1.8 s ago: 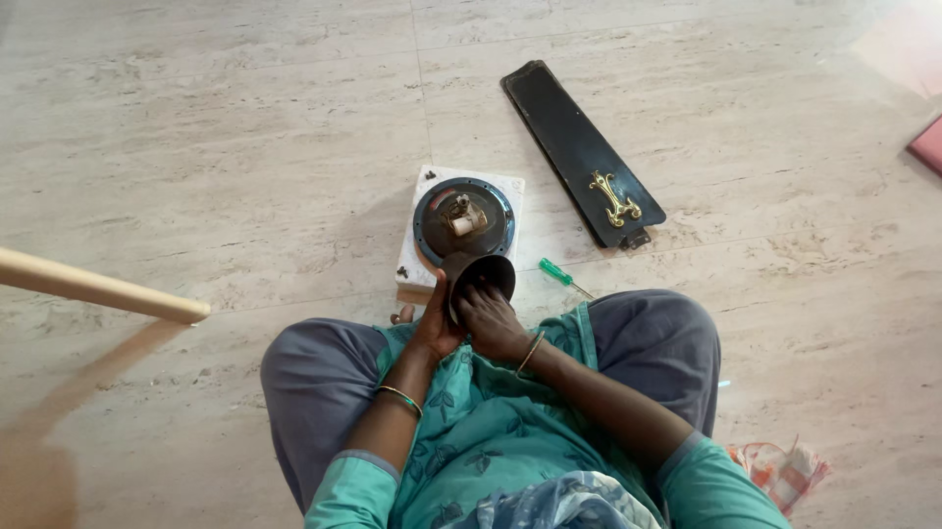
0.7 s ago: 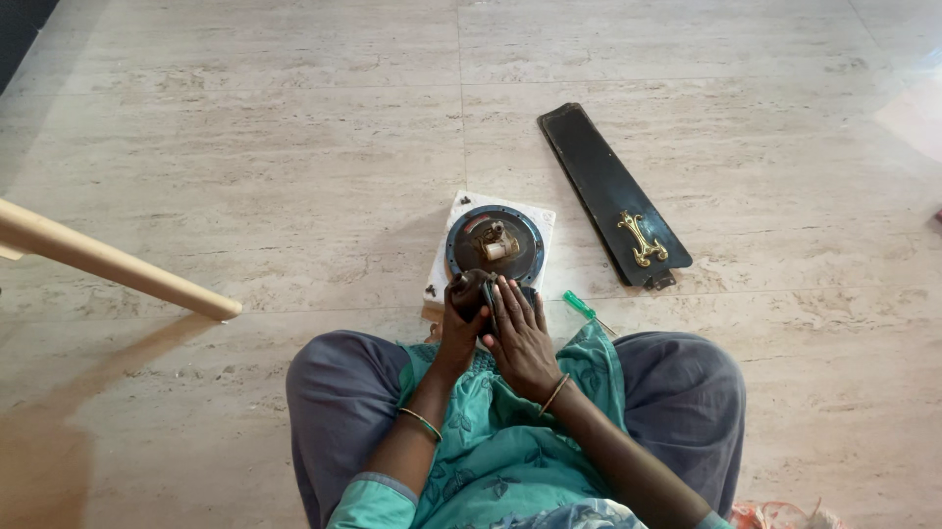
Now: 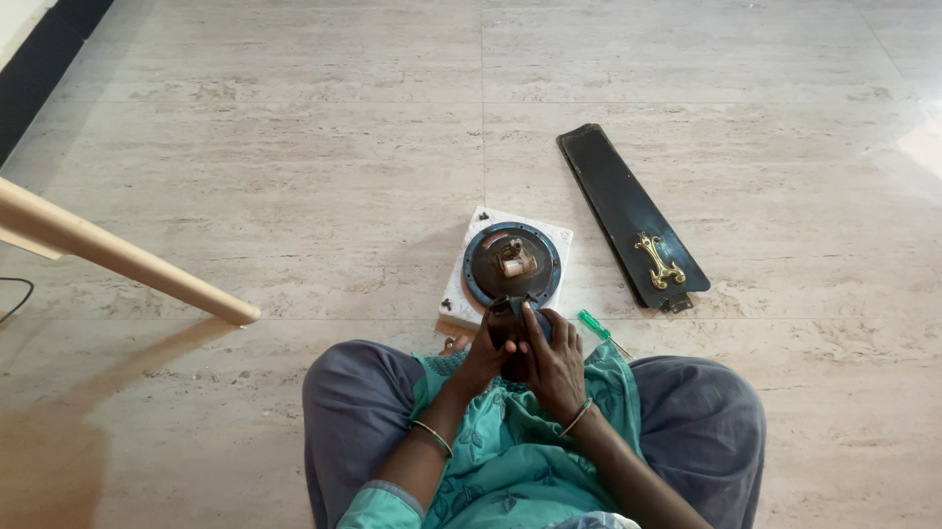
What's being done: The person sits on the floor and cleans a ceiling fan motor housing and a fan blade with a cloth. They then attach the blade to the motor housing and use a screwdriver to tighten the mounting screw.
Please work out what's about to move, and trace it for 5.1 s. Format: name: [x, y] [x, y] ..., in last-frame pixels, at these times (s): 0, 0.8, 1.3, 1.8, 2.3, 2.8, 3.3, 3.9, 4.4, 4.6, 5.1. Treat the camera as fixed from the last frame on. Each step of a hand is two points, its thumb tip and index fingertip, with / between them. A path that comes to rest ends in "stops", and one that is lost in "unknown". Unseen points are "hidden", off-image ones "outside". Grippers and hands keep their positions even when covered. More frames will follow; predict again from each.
dark brown bell-shaped fan canopy: [509, 332] [525, 343] [539, 344] [529, 346] [529, 364] [519, 355] [527, 359] [517, 334] [508, 328] [514, 329] [519, 332]
dark cleaning cloth: [530, 316] [537, 321] [626, 308] [589, 309] [547, 340] [528, 339] [545, 343] [617, 317] [545, 334] [544, 349] [542, 339]
left hand: [519, 344]/[509, 300] [536, 370]/[522, 310] [545, 375]/[533, 311] [538, 377]/[526, 309] [534, 397]/[534, 331] [531, 378]/[521, 322] [537, 383]/[530, 325] [534, 363]/[508, 303] [521, 354]/[508, 306] [514, 347]/[517, 312] [520, 350]/[523, 316]
right hand: [524, 341]/[528, 303] [558, 332]/[549, 313] [642, 301]/[630, 294] [599, 321]/[589, 298] [547, 364]/[545, 335] [527, 331]/[538, 324] [537, 355]/[543, 332] [638, 302]/[614, 304] [533, 360]/[534, 334] [539, 355]/[540, 340] [548, 339]/[542, 331]

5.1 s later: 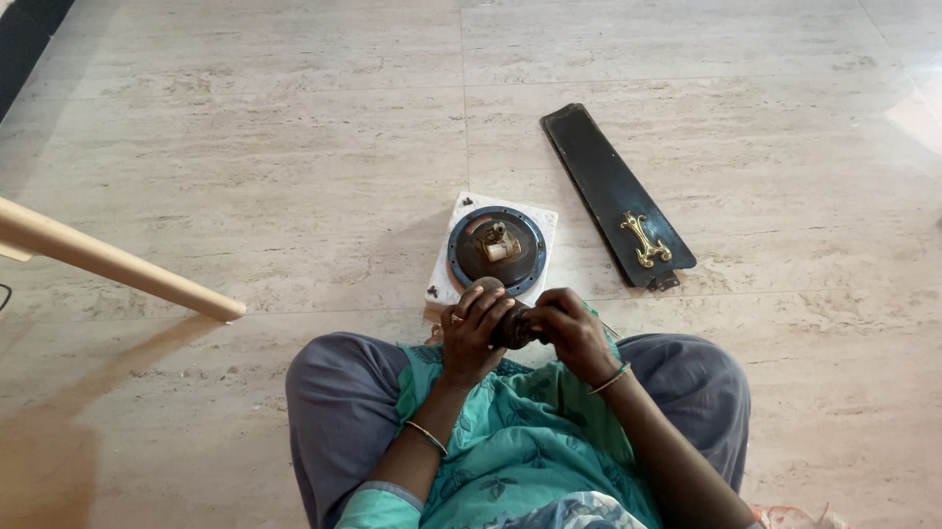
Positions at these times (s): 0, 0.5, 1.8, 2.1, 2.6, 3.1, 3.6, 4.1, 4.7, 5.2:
dark brown bell-shaped fan canopy: [506, 317] [499, 312] [522, 335] [508, 332] [478, 297] [494, 311] [499, 314] stops
dark cleaning cloth: [530, 323] [562, 313] [561, 298] [530, 308] [579, 298] [476, 333] [492, 337] [506, 341] [493, 353] [495, 351]
left hand: [508, 335]/[510, 301] [507, 333]/[500, 298] [522, 353]/[505, 291] [516, 346]/[502, 295] [429, 291]/[463, 280] [454, 296]/[476, 288] [477, 307]/[475, 285] [475, 311]/[480, 291] [471, 304]/[489, 291] [471, 307]/[489, 296]
right hand: [535, 323]/[530, 315] [564, 313]/[549, 300] [570, 279]/[554, 276] [539, 319]/[536, 299] [593, 298]/[582, 285] [470, 357]/[476, 318] [487, 344]/[481, 326] [489, 348]/[487, 338] [491, 377]/[481, 329] [494, 370]/[476, 327]

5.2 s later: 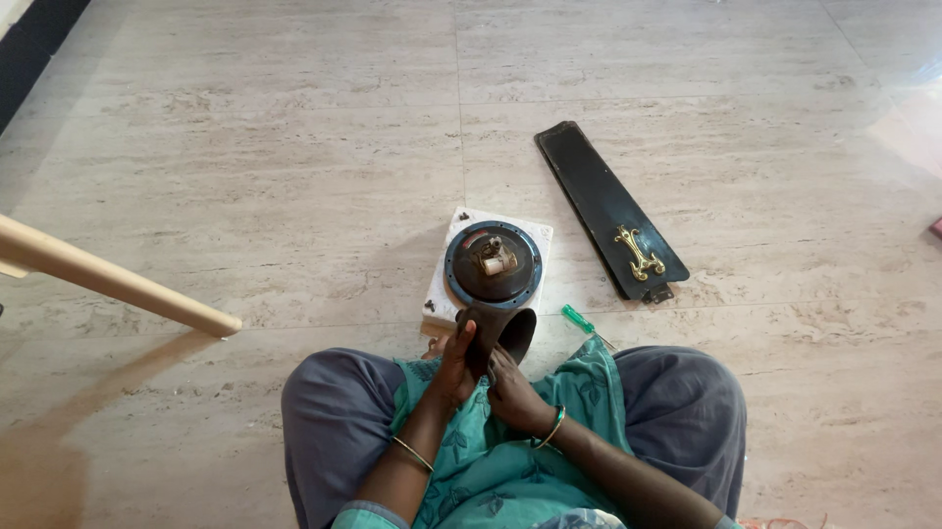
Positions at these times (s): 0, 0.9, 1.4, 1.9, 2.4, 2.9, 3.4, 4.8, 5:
dark brown bell-shaped fan canopy: [499, 331] [385, 267] [391, 270] [395, 272] [386, 246] [397, 256] [399, 259] [376, 289] [370, 283]
dark cleaning cloth: [493, 367] [502, 305] [456, 283] [476, 305] [522, 285] [486, 238] [536, 267] [544, 269] [548, 277]
left hand: [469, 324]/[486, 312] [395, 260]/[350, 249] [402, 284]/[380, 249] [407, 280]/[377, 253] [397, 259]/[377, 271] [409, 273]/[384, 271] [403, 268]/[363, 258] [361, 304]/[332, 292] [359, 299]/[331, 291]
right hand: [492, 386]/[474, 343] [503, 320]/[503, 285] [463, 298]/[462, 260] [491, 322]/[474, 288] [542, 290]/[522, 256] [525, 255]/[486, 244] [542, 286]/[519, 254] [542, 264]/[551, 258] [545, 270]/[555, 271]

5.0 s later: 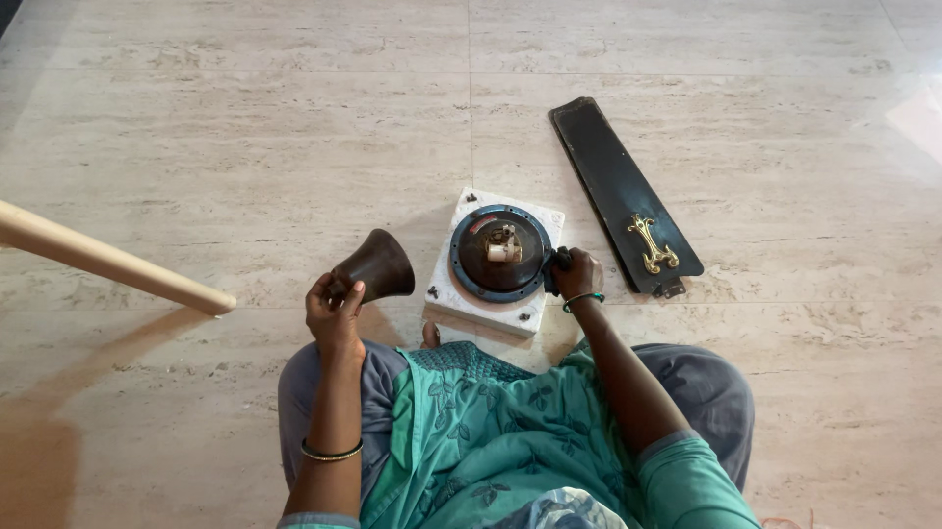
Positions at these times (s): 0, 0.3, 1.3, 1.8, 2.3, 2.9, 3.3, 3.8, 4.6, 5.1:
dark brown bell-shaped fan canopy: [374, 269] [381, 268] [390, 266] [395, 267] [382, 265] stops
dark cleaning cloth: [556, 267] [570, 265] [556, 260] [538, 224] [480, 223] [457, 268] [479, 284] [485, 285] [522, 292] [511, 288]
left hand: [362, 287]/[332, 276] [368, 277]/[342, 271] [377, 274]/[352, 268] [380, 274]/[356, 267] [374, 274]/[345, 273] [372, 271]/[343, 272] [372, 270]/[345, 270] [371, 271]/[343, 272] [367, 272]/[340, 273] [363, 274]/[336, 274]
right hand: [554, 260]/[564, 262] [570, 253]/[581, 253] [552, 258]/[562, 249] [532, 224]/[537, 221] [482, 238]/[482, 219] [455, 280]/[459, 269] [479, 327]/[480, 313] [483, 287]/[487, 276] [519, 301]/[516, 298] [520, 309]/[509, 279]

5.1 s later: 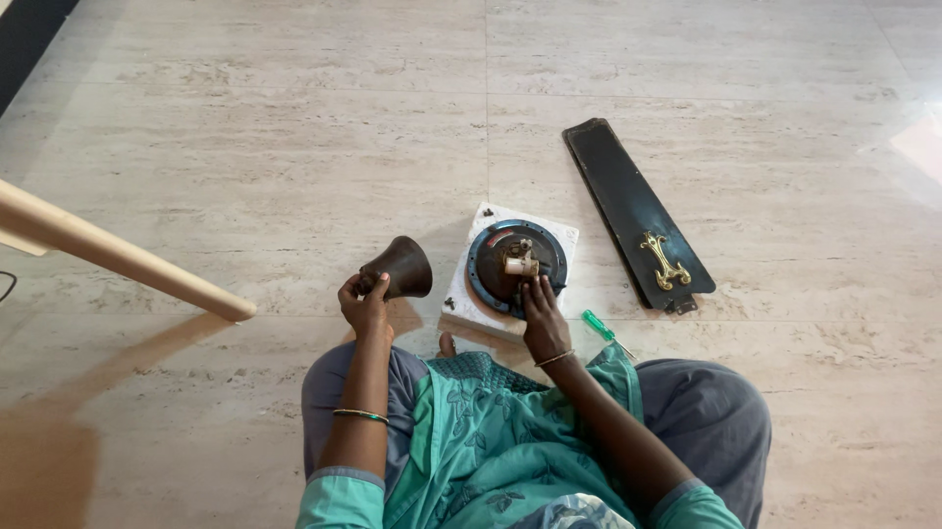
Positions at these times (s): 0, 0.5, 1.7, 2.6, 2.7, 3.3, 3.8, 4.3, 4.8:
dark brown bell-shaped fan canopy: [397, 270] [402, 269] [396, 267] [400, 272] [408, 271] [532, 253] [532, 261] [528, 261] [520, 258]
dark cleaning cloth: [530, 294] [506, 296] [607, 290] [543, 285] [550, 301] [641, 300] [638, 297] [640, 296] [747, 301]
left hand: [385, 277]/[359, 277] [387, 277]/[362, 278] [380, 270]/[357, 273] [387, 274]/[362, 275] [396, 269]/[370, 266] [540, 257]/[524, 216] [543, 270]/[525, 229] [537, 287]/[506, 228] [434, 296]/[416, 286]
right hand: [538, 315]/[528, 284] [512, 295]/[516, 281] [605, 297]/[618, 271] [564, 297]/[538, 270] [578, 303]/[552, 289] [664, 307]/[649, 283] [659, 303]/[645, 278] [661, 305]/[651, 280] [767, 264]/[753, 269]

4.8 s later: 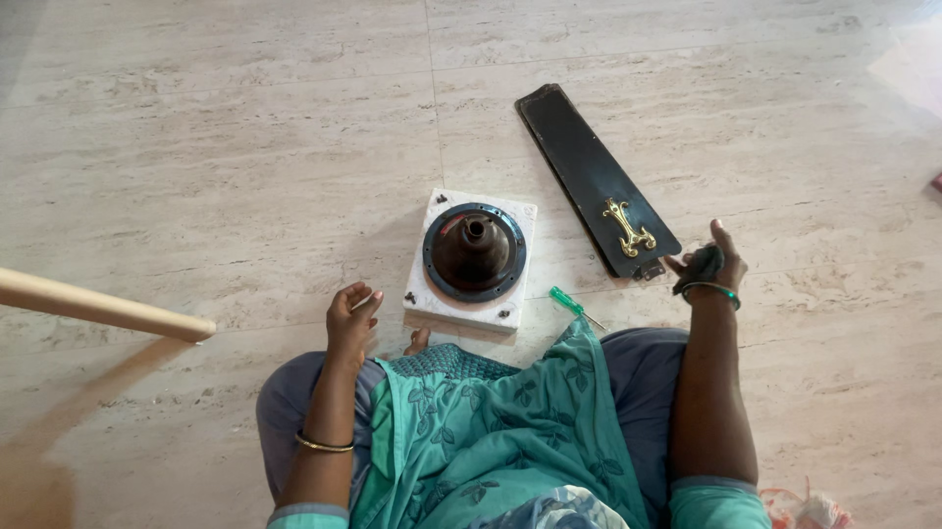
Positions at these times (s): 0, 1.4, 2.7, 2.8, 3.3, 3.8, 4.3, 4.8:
dark cleaning cloth: [699, 267] [658, 277] [570, 346] [528, 378] [549, 362] [390, 392] [583, 82] [405, 208]
dark fan blade with gold ornament: [596, 181] [587, 190] [521, 142] [458, 186] [371, 252] [403, 266] [418, 271] [420, 276]
left hand: [382, 294]/[365, 284] [388, 282]/[379, 279] [356, 278]/[400, 254] [347, 285]/[405, 252] [329, 275]/[413, 249] [357, 279]/[441, 264] [387, 292]/[462, 288] [391, 284]/[465, 282]
right hand: [715, 228]/[703, 235] [654, 247]/[653, 248] [576, 304]/[568, 289] [526, 333]/[513, 321] [551, 302]/[526, 313] [414, 416]/[390, 398] [589, 115]/[573, 81] [436, 239]/[411, 224]

